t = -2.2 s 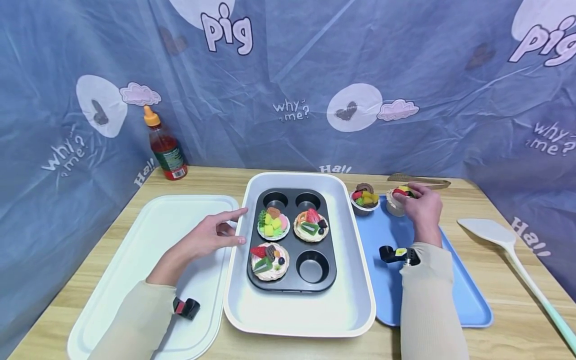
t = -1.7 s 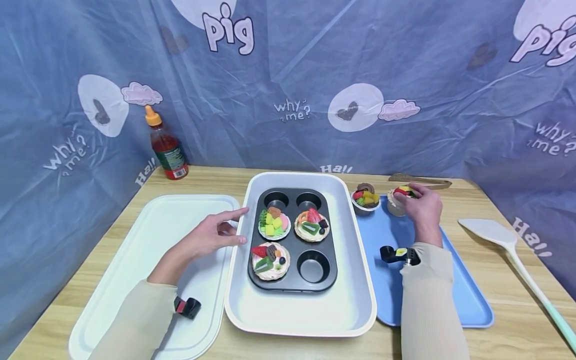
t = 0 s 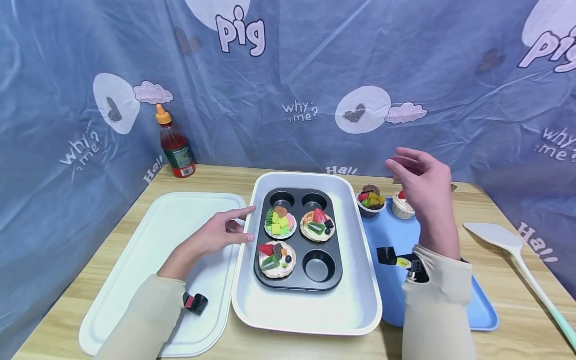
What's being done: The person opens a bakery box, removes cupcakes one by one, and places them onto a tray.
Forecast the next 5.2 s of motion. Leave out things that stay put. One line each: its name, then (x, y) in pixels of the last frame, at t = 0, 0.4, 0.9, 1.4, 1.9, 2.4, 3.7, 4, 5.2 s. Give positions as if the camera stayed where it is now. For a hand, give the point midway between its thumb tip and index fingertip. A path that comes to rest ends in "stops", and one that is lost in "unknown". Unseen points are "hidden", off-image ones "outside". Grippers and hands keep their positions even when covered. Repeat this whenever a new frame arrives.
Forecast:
right hand: (401, 153) (356, 159) (306, 178) (288, 196) (281, 211) (278, 213) (275, 221) (275, 220) (276, 215)

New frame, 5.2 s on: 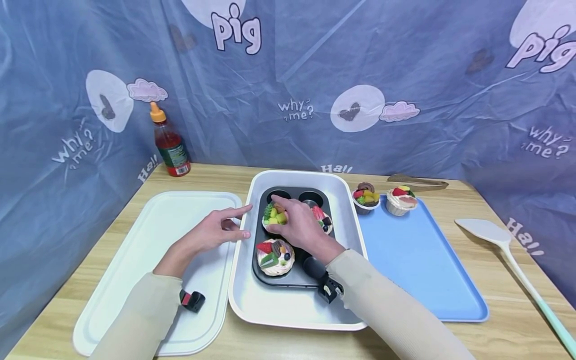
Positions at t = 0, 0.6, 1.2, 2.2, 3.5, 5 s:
cupcake with yellow and green topping: (276, 217) (277, 215) (283, 209) (302, 201) (379, 194) (379, 225)
right hand: (273, 212) (274, 209) (281, 206) (299, 201) (385, 187) (380, 223)

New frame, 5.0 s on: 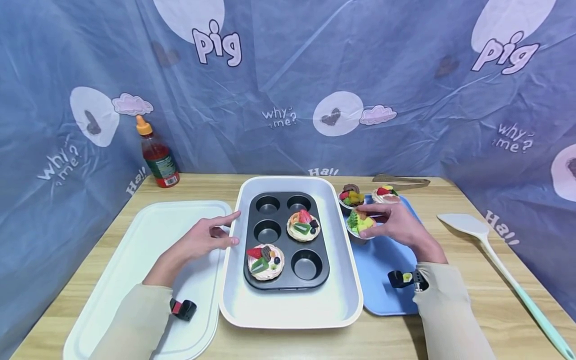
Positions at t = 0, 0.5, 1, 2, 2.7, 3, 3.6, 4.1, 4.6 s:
right hand: (365, 222) (364, 225) (363, 225) (356, 201) (341, 197) (331, 199) (315, 200) (303, 206) (303, 215)

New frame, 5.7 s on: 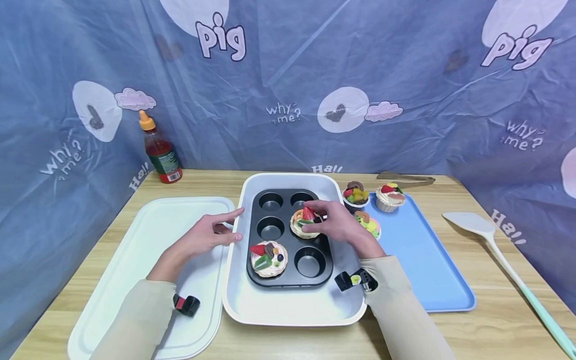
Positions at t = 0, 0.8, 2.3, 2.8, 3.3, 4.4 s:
cream cupcake with strawberries and blackberry: (306, 223) (306, 223) (308, 221) (308, 220) (314, 214) (377, 204)
right hand: (308, 217) (310, 215) (312, 214) (314, 211) (322, 205) (389, 196)

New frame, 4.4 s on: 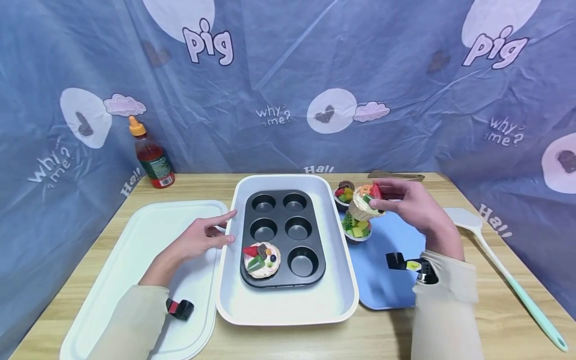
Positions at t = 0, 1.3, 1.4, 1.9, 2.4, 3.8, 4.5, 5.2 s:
cream cupcake with strawberries and blackberry: (366, 202) (393, 223) (393, 223) (395, 228) stops
right hand: (378, 193) (400, 215) (400, 216) (402, 220) (403, 221) (348, 203) (307, 209) (276, 229)

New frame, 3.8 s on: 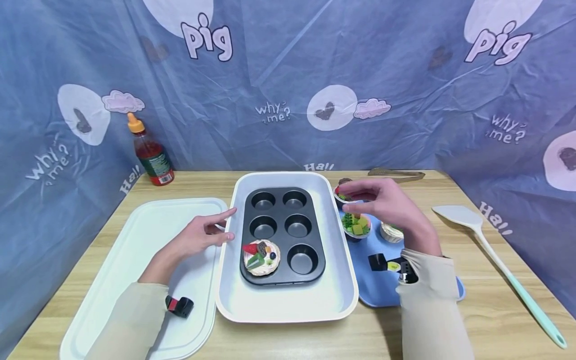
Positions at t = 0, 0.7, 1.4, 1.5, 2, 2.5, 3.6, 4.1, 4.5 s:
right hand: (348, 200) (306, 207) (276, 227) (274, 229) (268, 237) (266, 247) (258, 259) stops

